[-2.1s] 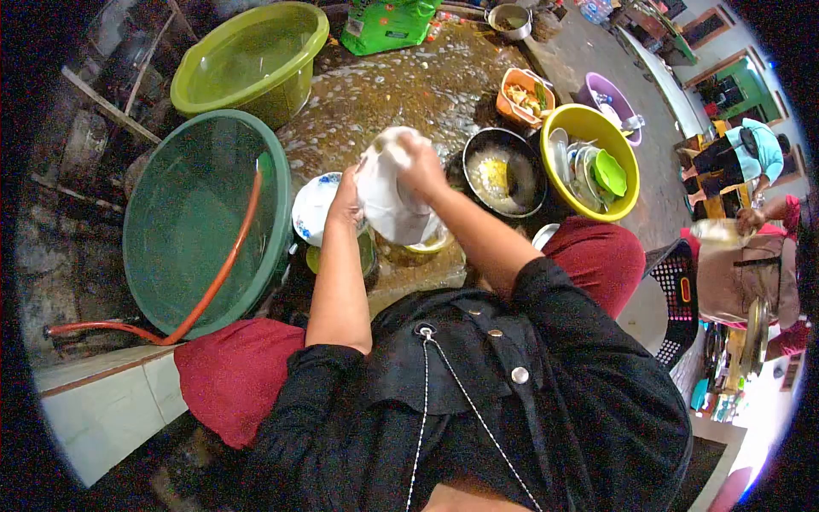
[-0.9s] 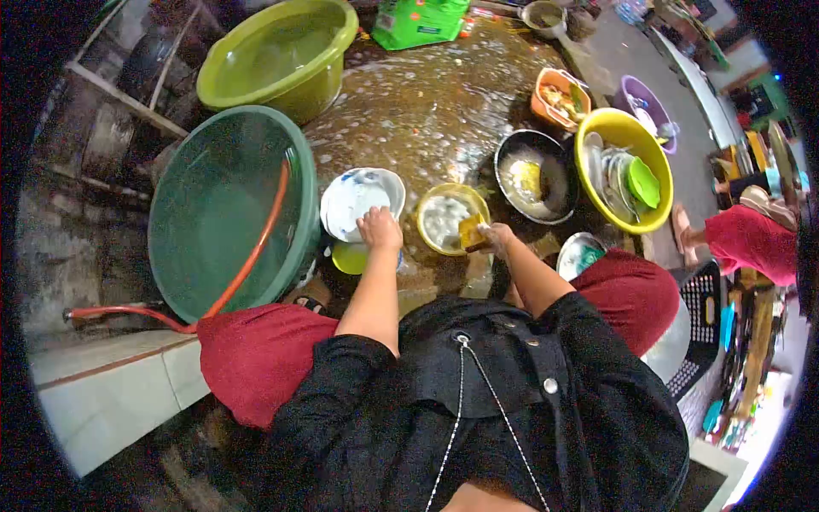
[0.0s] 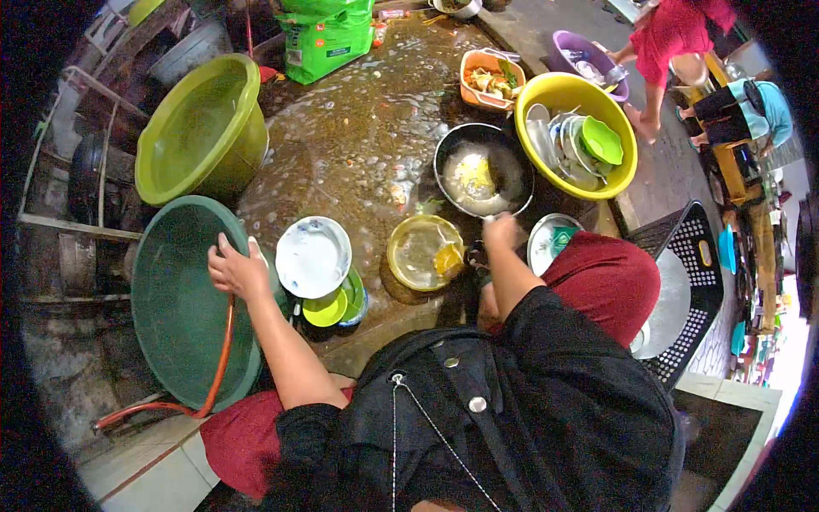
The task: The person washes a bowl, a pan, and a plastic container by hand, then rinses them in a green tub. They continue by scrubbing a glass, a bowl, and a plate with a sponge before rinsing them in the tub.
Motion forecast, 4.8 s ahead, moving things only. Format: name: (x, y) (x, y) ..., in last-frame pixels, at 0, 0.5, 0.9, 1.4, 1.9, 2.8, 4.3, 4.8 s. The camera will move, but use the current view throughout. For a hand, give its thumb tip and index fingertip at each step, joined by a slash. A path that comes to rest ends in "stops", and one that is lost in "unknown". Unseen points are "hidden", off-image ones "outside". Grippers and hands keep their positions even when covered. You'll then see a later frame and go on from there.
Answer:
yellow sponge: (448, 260) (448, 260) (448, 260) (448, 260) (448, 260) (448, 260) (411, 277) (480, 261)
black frying pan: (484, 172) (481, 174) (449, 149) (399, 108) (373, 97) (332, 86) stops
yellow basin of dishes: (576, 134) (576, 134) (576, 134) (576, 134) (576, 134) (561, 137) (383, 174) (383, 174)
right hand: (490, 218)/(498, 221) (530, 200)/(530, 209) (481, 185)/(482, 185) (479, 145)/(491, 131) (433, 142)/(438, 146) (520, 149)/(523, 147) (419, 284)/(406, 276) (482, 240)/(483, 228)

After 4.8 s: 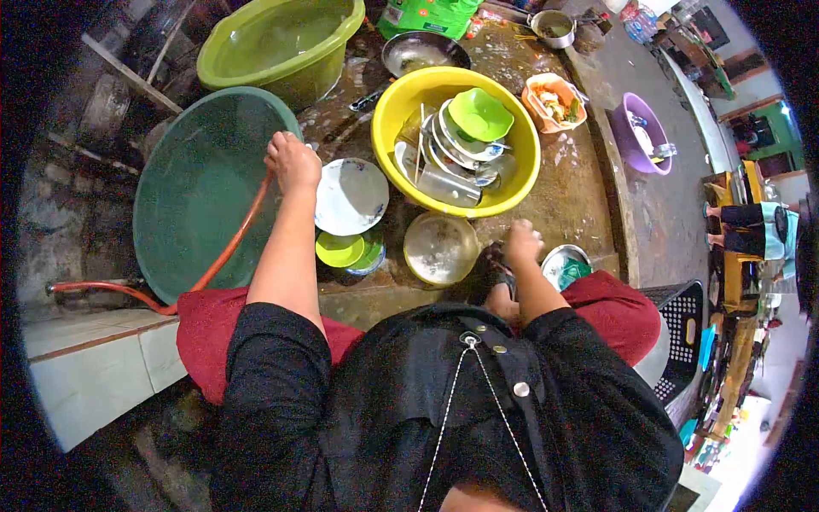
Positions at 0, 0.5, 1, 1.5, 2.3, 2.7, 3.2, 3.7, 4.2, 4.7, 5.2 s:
white plate: (349, 197) (349, 197) (349, 197) (349, 197) (349, 197) (349, 197) (349, 197) (349, 197) (349, 197) (349, 197) (327, 206)
yellow sponge: (502, 258) (561, 266) (561, 266) hidden hidden hidden hidden hidden hidden hidden hidden
translucent yellow plastic container: (440, 248) (435, 248) (412, 252) (425, 145) (444, 76) (173, 152) (235, 155) (248, 121) (349, 97) (437, 110) (335, 72)
left hand: (305, 147)/(294, 140) (303, 143)/(292, 137) (302, 140)/(288, 131) (377, 172)/(379, 170) (393, 88)/(386, 56) (171, 185)/(141, 189) (227, 185)/(222, 184) (242, 152)/(234, 142) (332, 123)/(301, 105) (412, 133)/(378, 99) (360, 183)/(341, 161)
right hand: (513, 239)/(517, 229) (453, 257)/(467, 242) (446, 260)/(449, 258) (448, 172)/(440, 169) (481, 93)/(483, 78) (459, 171)/(460, 156) (441, 181)/(437, 174) (372, 137)/(368, 138) (391, 102)/(369, 116) (438, 130)/(424, 131) (364, 98)/(370, 74)

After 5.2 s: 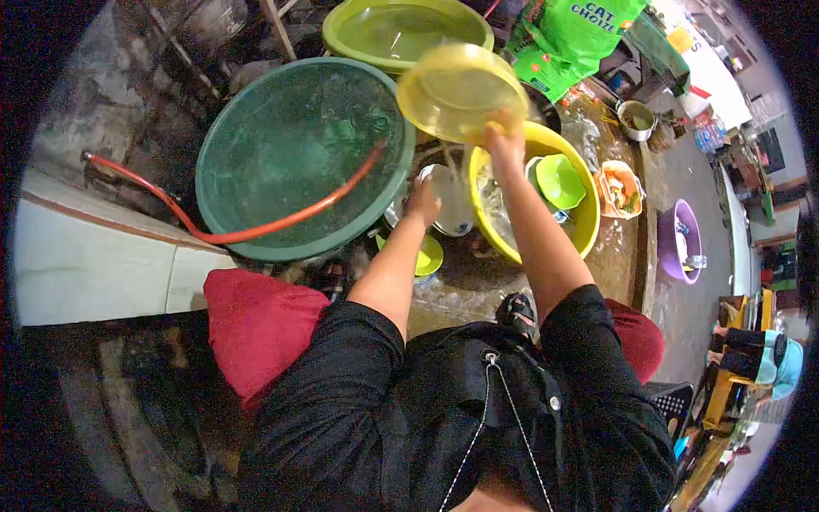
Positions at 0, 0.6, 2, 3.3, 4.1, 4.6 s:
white plate: (402, 209) (405, 215) (402, 202) (439, 155) (278, 191) (293, 197)
translucent yellow plastic container: (462, 93) (357, 121) (465, 218) (527, 89) (334, 145) (401, 126)
left hand: (444, 201)/(433, 174) (405, 233)/(406, 230) (408, 243)/(411, 235) (425, 151)/(421, 148) (314, 185)/(311, 185) (352, 139)/(369, 134)
right hand: (487, 129)/(499, 111) (390, 136)/(390, 133) (497, 234)/(508, 216) (565, 143)/(598, 114) (374, 160)/(387, 129) (433, 157)/(426, 154)

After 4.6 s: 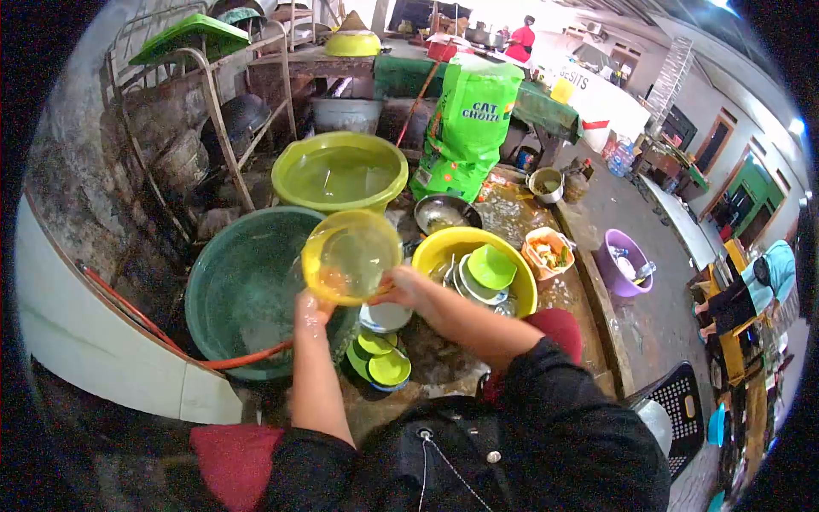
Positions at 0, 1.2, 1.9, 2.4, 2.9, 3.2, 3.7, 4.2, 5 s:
translucent yellow plastic container: (351, 257) (440, 330) (436, 330) (435, 336) (431, 332) (426, 328) (411, 316) (426, 267) (420, 234)
stack of lime green dishes with spoon: (383, 360) (373, 355) (378, 361) (379, 358) (373, 356) (374, 357) (389, 357) (396, 336) (296, 237)
left hand: (315, 275)/(327, 269) (396, 370)/(386, 360) (390, 382)/(389, 375) (404, 374)/(399, 371) (386, 373)/(383, 367) (393, 374)/(391, 370) (406, 371)/(405, 365) (409, 348)/(410, 341) (280, 230)/(265, 226)
right hand: (378, 275)/(372, 276) (473, 339)/(468, 325) (465, 335)/(464, 321) (470, 337)/(467, 320) (463, 332)/(464, 314) (462, 330)/(459, 307) (457, 316)/(445, 286) (472, 281)/(474, 248) (452, 263)/(469, 236)

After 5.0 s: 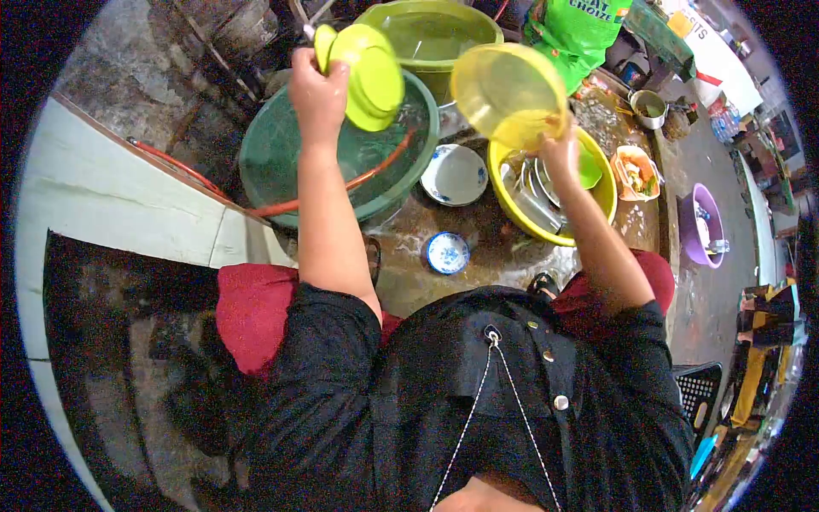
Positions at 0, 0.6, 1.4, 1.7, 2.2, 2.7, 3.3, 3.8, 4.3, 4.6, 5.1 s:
translucent yellow plastic container: (508, 95) (369, 111) (484, 114) (567, 174) (548, 184) (565, 175) (584, 133) (565, 128) (472, 96) (388, 118) (371, 126)
stack of lime green dishes with spoon: (365, 77) (306, 141) (330, 180) stops
small blue-patterned bowl: (447, 252) (447, 252) (447, 252) (447, 252) (459, 232) (445, 195) (448, 190) (447, 195) (459, 187) (448, 202) (366, 125)
left hand: (342, 61)/(326, 57) (343, 155)/(331, 146) (440, 139)/(444, 145) (451, 212)/(445, 219) (455, 213)/(455, 220) (430, 188)/(430, 181) (438, 193)/(440, 192) (445, 193)/(445, 194) (458, 187)/(456, 190) (433, 162)/(442, 165) (338, 127)/(352, 131)
right hand: (539, 134)/(563, 112) (410, 127)/(415, 91) (510, 131)/(507, 135) (570, 212)/(587, 203) (570, 212)/(571, 220) (577, 207)/(577, 203) (614, 165)/(635, 148) (597, 165)/(617, 142) (501, 134)/(518, 109) (430, 132)/(445, 113) (525, 279)/(530, 265)

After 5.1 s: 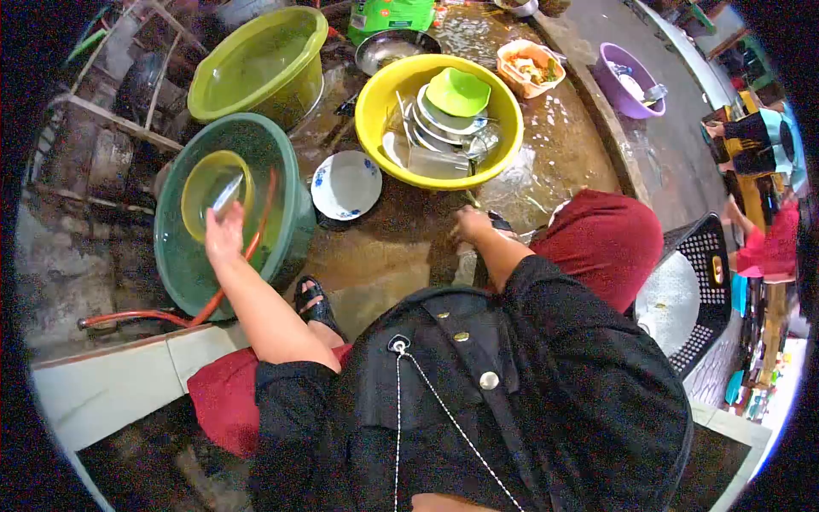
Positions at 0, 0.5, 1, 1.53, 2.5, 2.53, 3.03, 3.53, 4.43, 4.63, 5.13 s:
translucent yellow plastic container: (216, 195) (216, 195) (216, 195) (216, 195) (224, 211) (222, 212) (190, 197) (227, 172) (391, 145) (405, 156) (399, 154)
small blue-patterned bowl: (227, 196) (217, 208) (239, 207) (243, 205) (204, 211) (202, 212) (227, 202) (204, 247) (213, 283) stops
left hand: (210, 210)/(224, 203) (238, 215)/(229, 232) (242, 204)/(247, 204) (244, 209)/(252, 208) (214, 215)/(215, 224) (212, 215)/(214, 225) (223, 209)/(225, 213) (217, 251)/(217, 261) (357, 189)/(353, 188) (371, 212)/(365, 210) (378, 209)/(376, 210)
right hand: (462, 234)/(460, 217) (478, 209)/(478, 212) (528, 175)/(526, 179) (312, 140)/(297, 124) (246, 200)/(248, 190) (245, 199)/(247, 188) (222, 174)/(208, 170) (258, 169)/(261, 165) (451, 154)/(450, 162) (461, 165)/(459, 173) (452, 169)/(450, 175)

